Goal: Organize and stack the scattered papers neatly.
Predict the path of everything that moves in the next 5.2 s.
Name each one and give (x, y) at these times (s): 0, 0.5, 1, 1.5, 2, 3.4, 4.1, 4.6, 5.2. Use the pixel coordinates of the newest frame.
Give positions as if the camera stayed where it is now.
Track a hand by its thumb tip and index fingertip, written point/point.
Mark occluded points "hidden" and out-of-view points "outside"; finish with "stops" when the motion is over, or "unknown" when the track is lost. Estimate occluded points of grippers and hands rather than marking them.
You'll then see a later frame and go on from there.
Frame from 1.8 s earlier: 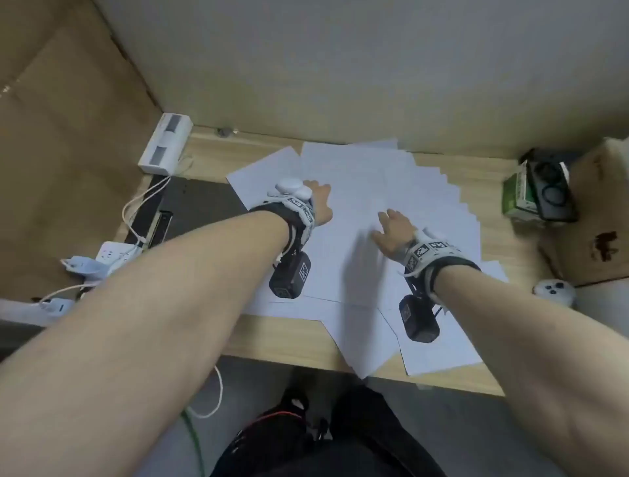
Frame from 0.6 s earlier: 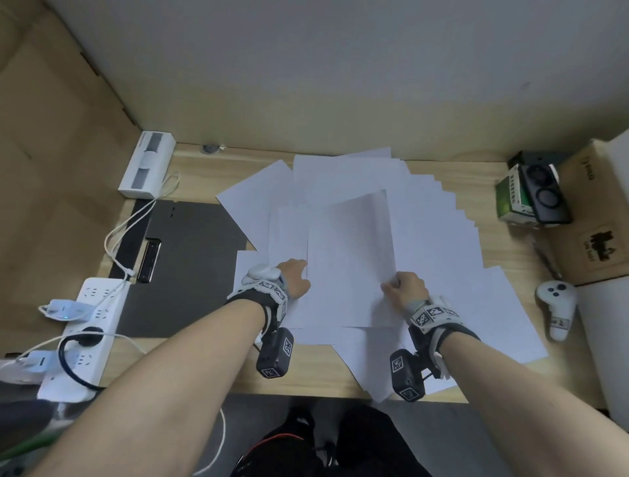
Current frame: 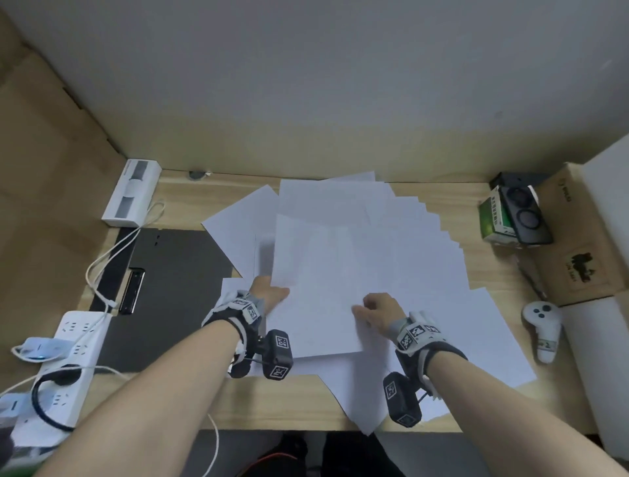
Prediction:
stack of white papers: (316, 287) (256, 293) (268, 302) (296, 300) (305, 308) (297, 296) (304, 290) (347, 321) (327, 318)
white paper sheet: hidden hidden hidden hidden hidden hidden (433, 352) (431, 362) (426, 342)
left hand: (283, 292)/(283, 295) (218, 304)/(220, 307) (224, 307)/(230, 299) (253, 302)/(256, 303) (266, 312)/(268, 315) (262, 305)/(266, 305) (262, 283)/(263, 283) (307, 303)/(311, 303) (284, 307)/(288, 308)
right hand: (356, 310)/(366, 316) (326, 268)/(340, 265) (370, 255)/(367, 255) (387, 283)/(385, 282) (377, 293)/(399, 286) (355, 274)/(359, 273) (394, 292)/(406, 283) (444, 363)/(466, 358) (409, 317)/(426, 303)

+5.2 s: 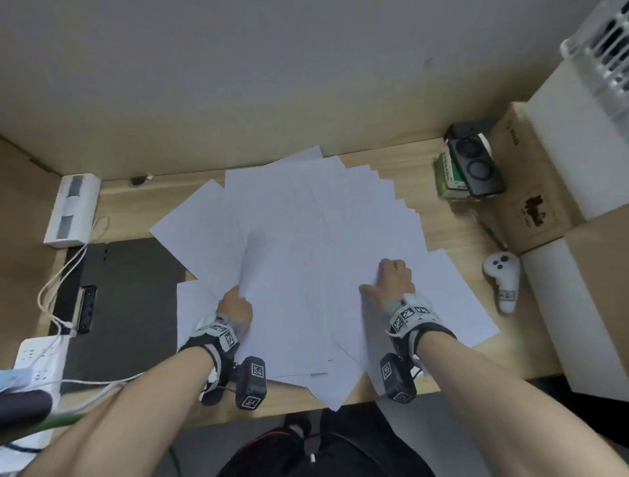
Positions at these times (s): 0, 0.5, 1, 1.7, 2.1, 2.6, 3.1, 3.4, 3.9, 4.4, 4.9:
stack of white papers: (285, 303) (274, 298) (288, 303) (313, 286) (347, 300) (322, 293) (297, 307) (280, 310) (253, 168) (253, 206) (258, 211)
white paper sheet: (452, 300) (452, 300) (452, 300) (452, 300) (443, 333) (425, 309) (302, 304) hidden hidden hidden hidden
white paper sheet: (383, 310) (368, 298) (325, 286) hidden hidden hidden hidden hidden hidden hidden hidden
left hand: (237, 300)/(244, 300) (229, 305)/(233, 298) (245, 308)/(246, 304) (267, 277)/(274, 266) (304, 288)/(309, 285) (276, 282)/(282, 278) (251, 301)/(254, 303) (249, 311)/(249, 310) (223, 190)/(218, 178) (232, 215)/(223, 209) (237, 224)/(233, 224)
right hand: (365, 288)/(382, 272) (390, 256)/(390, 258) (369, 275)/(375, 283) (429, 329)/(438, 336) (441, 357)/(483, 369) (442, 345)/(444, 344) (345, 317)/(349, 319) (315, 311)/(323, 312) (279, 184)/(295, 178) (275, 212)/(281, 198) (274, 212)/(283, 208)

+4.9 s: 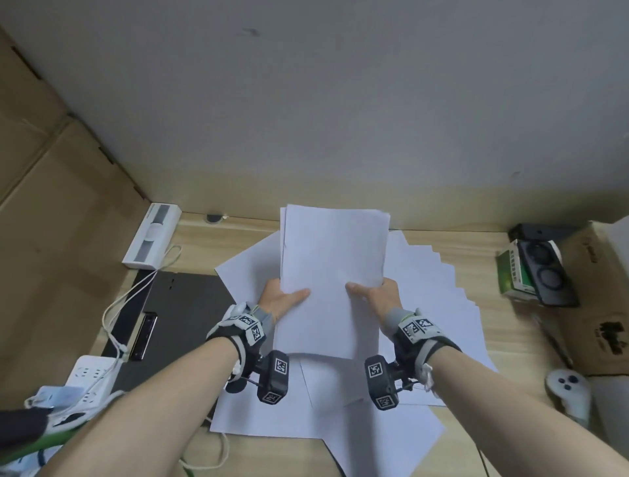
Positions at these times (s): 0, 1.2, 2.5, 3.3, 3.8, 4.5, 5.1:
stack of white papers: (331, 280) (317, 347) (327, 367) (332, 367) (347, 347) (368, 316) (353, 344)
left hand: (311, 290)/(303, 286) (277, 352)/(276, 356) (293, 366)/(283, 370) (314, 360)/(296, 362) (308, 357)/(313, 353) (310, 346)/(312, 331) (271, 322)/(263, 317)
right hand: (348, 285)/(354, 281) (405, 326)/(403, 328) (415, 352)/(424, 360) (376, 393)/(382, 397) (365, 357)/(374, 344) (378, 317)/(384, 313) (373, 340)/(386, 340)

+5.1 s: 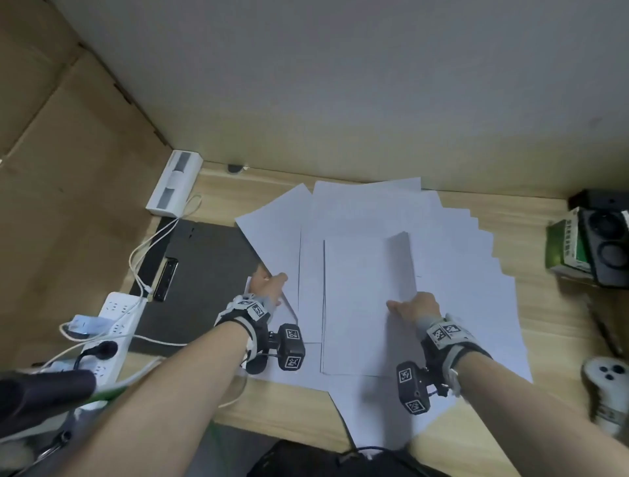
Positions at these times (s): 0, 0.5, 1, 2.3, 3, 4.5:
stack of white papers: (369, 307) (385, 298) (380, 306) (383, 307) (353, 311) (357, 334)
white paper sheet: (278, 236) (273, 217) (274, 214) hidden hidden hidden
white paper sheet: (290, 349) (290, 349) (290, 349) (285, 336) (280, 341) (314, 311)
left hand: (284, 277)/(278, 272) (245, 258)/(258, 261) (231, 257)/(240, 255) (262, 320)/(254, 301) (269, 328)/(270, 329) (282, 324)/(279, 320)
right hand: (390, 304)/(404, 306) (410, 297)/(427, 297) (409, 312)/(419, 311) (418, 329)/(419, 325) (391, 339)/(384, 334) (391, 326)/(388, 334)

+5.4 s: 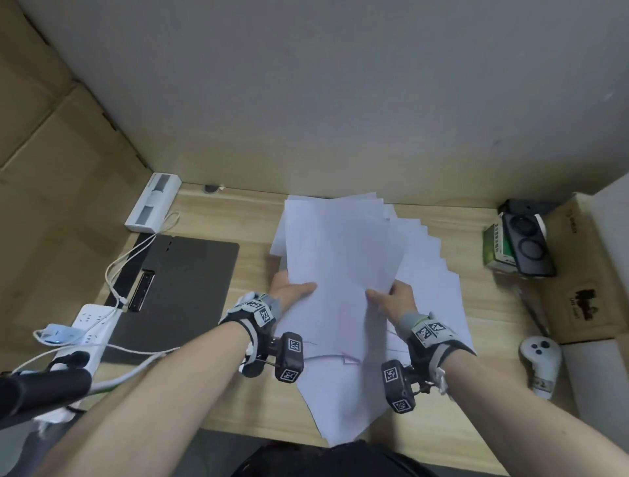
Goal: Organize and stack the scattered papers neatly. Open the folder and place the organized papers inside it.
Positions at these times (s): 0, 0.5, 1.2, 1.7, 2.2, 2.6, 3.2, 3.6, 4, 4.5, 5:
stack of white papers: (339, 280) (350, 260) (349, 268) (340, 284) (290, 296) (312, 302) (319, 294) (277, 263) (243, 263) (253, 260) (251, 266)
dark gray clipboard folder: (177, 297) (177, 297) (177, 297) (177, 297) (188, 293) (224, 275) (224, 272) (206, 252) (173, 249) (179, 251) (179, 251)
left hand: (317, 287)/(309, 277) (331, 252)/(321, 248) (328, 279)/(322, 266) (262, 302)/(256, 293) (213, 319)/(202, 293) (250, 318)/(240, 279) (256, 307)/(249, 265) (181, 260)/(179, 222) (139, 251)/(153, 208) (164, 249)/(167, 246) (199, 250)/(189, 249)
right hand: (370, 294)/(371, 289) (369, 269)/(374, 258) (367, 273)/(372, 266) (360, 281)/(368, 292) (309, 294)/(314, 303) (331, 305)/(336, 316) (339, 294)/(345, 300) (297, 263)/(303, 268) (262, 260)/(271, 264) (270, 258)/(279, 265) (266, 263)/(273, 269)

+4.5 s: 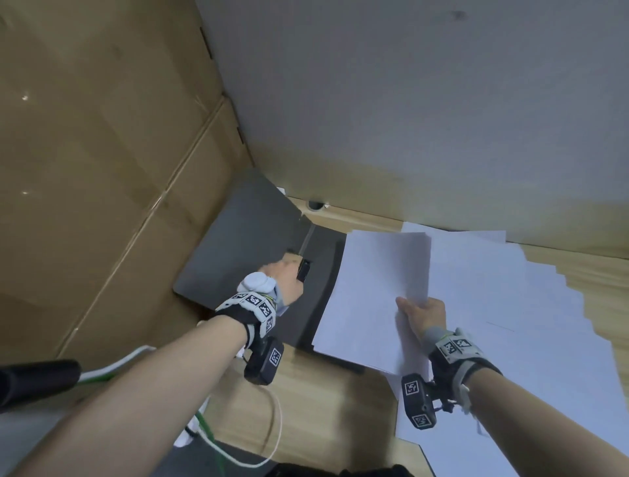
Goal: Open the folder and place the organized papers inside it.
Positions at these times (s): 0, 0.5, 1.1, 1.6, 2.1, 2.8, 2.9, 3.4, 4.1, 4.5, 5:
stack of white papers: (375, 298) (369, 303) (356, 293) (347, 288) stops
white paper sheet: hidden hidden hidden hidden hidden (432, 346) (432, 346) (432, 346) (465, 342) (482, 338) (479, 341)
left hand: (293, 280)/(292, 275) (312, 276)/(299, 274) (310, 274)/(309, 278) (300, 281)/(301, 284) (309, 280)/(301, 279) (387, 312)/(382, 301) (403, 330)/(401, 318) (444, 386)/(456, 356) (459, 365)/(465, 359) (437, 306)/(446, 280) (434, 314)/(456, 282)
right hand: (396, 299)/(403, 308) (388, 302)/(393, 309) (373, 289)/(378, 294) (363, 285)/(368, 288) (362, 290)/(372, 295) (467, 366)/(465, 356) (481, 383)/(478, 371) (531, 391)/(530, 387) (555, 374)/(548, 371) (568, 362)/(561, 361) (569, 359)/(562, 359)

